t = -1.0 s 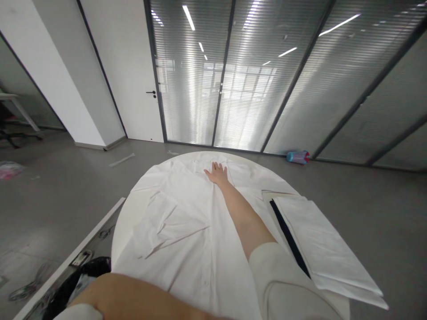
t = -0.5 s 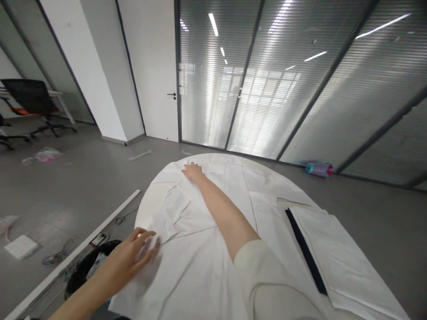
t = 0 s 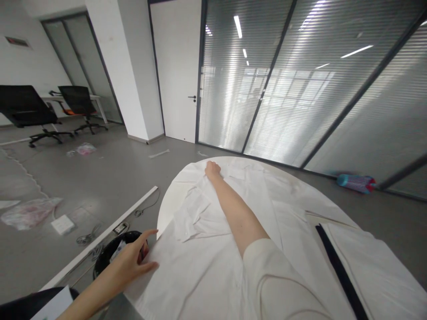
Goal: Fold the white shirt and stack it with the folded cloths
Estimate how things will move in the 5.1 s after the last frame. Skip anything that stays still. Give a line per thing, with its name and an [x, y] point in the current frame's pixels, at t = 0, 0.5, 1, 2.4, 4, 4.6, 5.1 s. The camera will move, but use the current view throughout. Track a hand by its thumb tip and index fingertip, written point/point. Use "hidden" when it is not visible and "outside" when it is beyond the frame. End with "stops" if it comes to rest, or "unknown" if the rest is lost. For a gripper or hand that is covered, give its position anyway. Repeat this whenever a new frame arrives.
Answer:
white shirt: [206, 240] [226, 243] [236, 245] [237, 245] [236, 245] [236, 243] [236, 234]
left hand: [155, 260]/[158, 233] [168, 295]/[189, 284] outside outside [240, 182]/[236, 182] [241, 186]/[237, 185] [242, 178]/[243, 172]
right hand: [209, 168]/[207, 166] [231, 168]/[233, 162] [237, 177]/[239, 173] [239, 178]/[238, 175] unknown

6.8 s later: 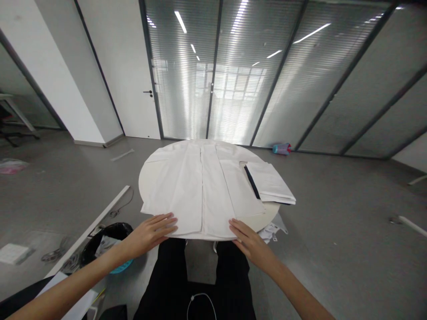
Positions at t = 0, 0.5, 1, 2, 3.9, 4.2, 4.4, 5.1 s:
white shirt: [202, 191] [201, 187] [202, 171] [204, 173] [203, 184] [203, 181] stops
left hand: [167, 234]/[180, 227] [164, 226]/[176, 223] [178, 167]/[176, 173] [182, 187]/[183, 184] [193, 138]/[191, 140] [194, 139]/[193, 136] [190, 145]/[192, 142] [190, 163]/[190, 163]
right hand: [236, 239]/[226, 226] [237, 229]/[228, 228] [228, 165]/[225, 168] [229, 189]/[229, 183] [212, 143]/[213, 141] [214, 142]/[215, 138] [218, 146]/[215, 143] [214, 164]/[213, 166]

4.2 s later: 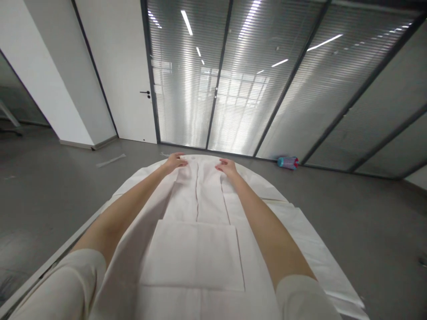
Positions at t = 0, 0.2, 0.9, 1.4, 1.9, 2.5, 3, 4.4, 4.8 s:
white shirt: [197, 227] [196, 226] [195, 230] [195, 230] [197, 239] [198, 226] [199, 200] stops
left hand: [189, 162]/[187, 155] [181, 174]/[184, 168] [178, 202]/[179, 200] [193, 202]/[195, 190] [151, 294]/[164, 277] [153, 239]/[157, 239] [180, 186]/[175, 187] [180, 188]/[180, 179] [191, 197]/[193, 186]
right hand: [216, 166]/[218, 160] [221, 176]/[217, 171] [214, 208]/[213, 208] [198, 201]/[202, 190] [234, 297]/[231, 285] [245, 245]/[241, 247] [224, 188]/[221, 190] [217, 189]/[221, 180] [191, 194]/[192, 185]

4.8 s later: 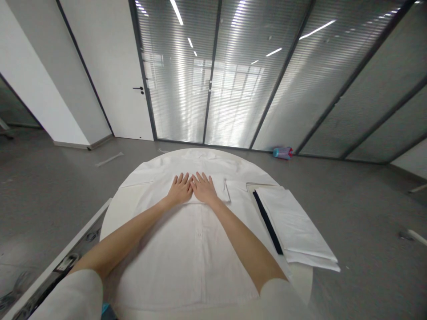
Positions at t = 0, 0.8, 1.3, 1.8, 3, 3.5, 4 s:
white shirt: [198, 189] [199, 188] [201, 178] [198, 195] stops
left hand: [191, 185]/[193, 176] [196, 179]/[191, 176] [189, 172]/[190, 167] [177, 206]/[173, 191] [176, 211]/[172, 207] unknown
right hand: [191, 183]/[192, 175] [221, 179]/[224, 180] [218, 175]/[220, 170] [223, 212]/[226, 203] [219, 213]/[218, 199] [220, 212]/[218, 204] [225, 210]/[224, 202]

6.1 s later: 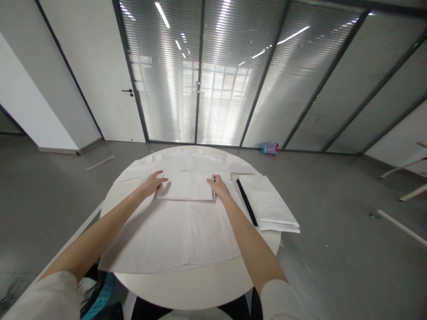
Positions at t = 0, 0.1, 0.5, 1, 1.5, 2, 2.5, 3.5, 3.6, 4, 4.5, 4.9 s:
white shirt: [187, 186] [186, 186] [197, 181] [274, 190] [268, 196] stops
right hand: [208, 180]/[211, 178] [207, 179]/[210, 177] [219, 180]/[228, 169] [290, 206]/[303, 207] [283, 216]/[293, 216] [221, 219]/[220, 208] [217, 217]/[220, 203] [208, 176]/[215, 169] [208, 177]/[217, 171] [214, 160]/[219, 161] [220, 160]/[228, 158] [202, 160]/[206, 157]

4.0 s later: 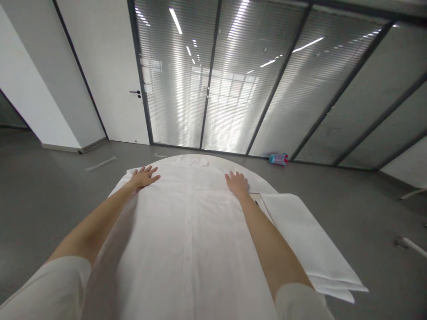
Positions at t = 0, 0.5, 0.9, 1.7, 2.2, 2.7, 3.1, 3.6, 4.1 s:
left hand: [159, 176]/[156, 168] [161, 175]/[157, 168] [176, 173]/[172, 166] [115, 263]/[117, 241] [88, 303]/[102, 263] [74, 318]/[91, 291] outside [103, 262]/[112, 244] [166, 177]/[165, 168]
right hand: [226, 175]/[231, 175] [232, 175]/[241, 173] [211, 174]/[215, 169] [233, 235]/[238, 233] [264, 276]/[269, 272] [272, 273]/[263, 258] [290, 304]/[279, 295] [253, 264]/[250, 257] [220, 180]/[223, 173]

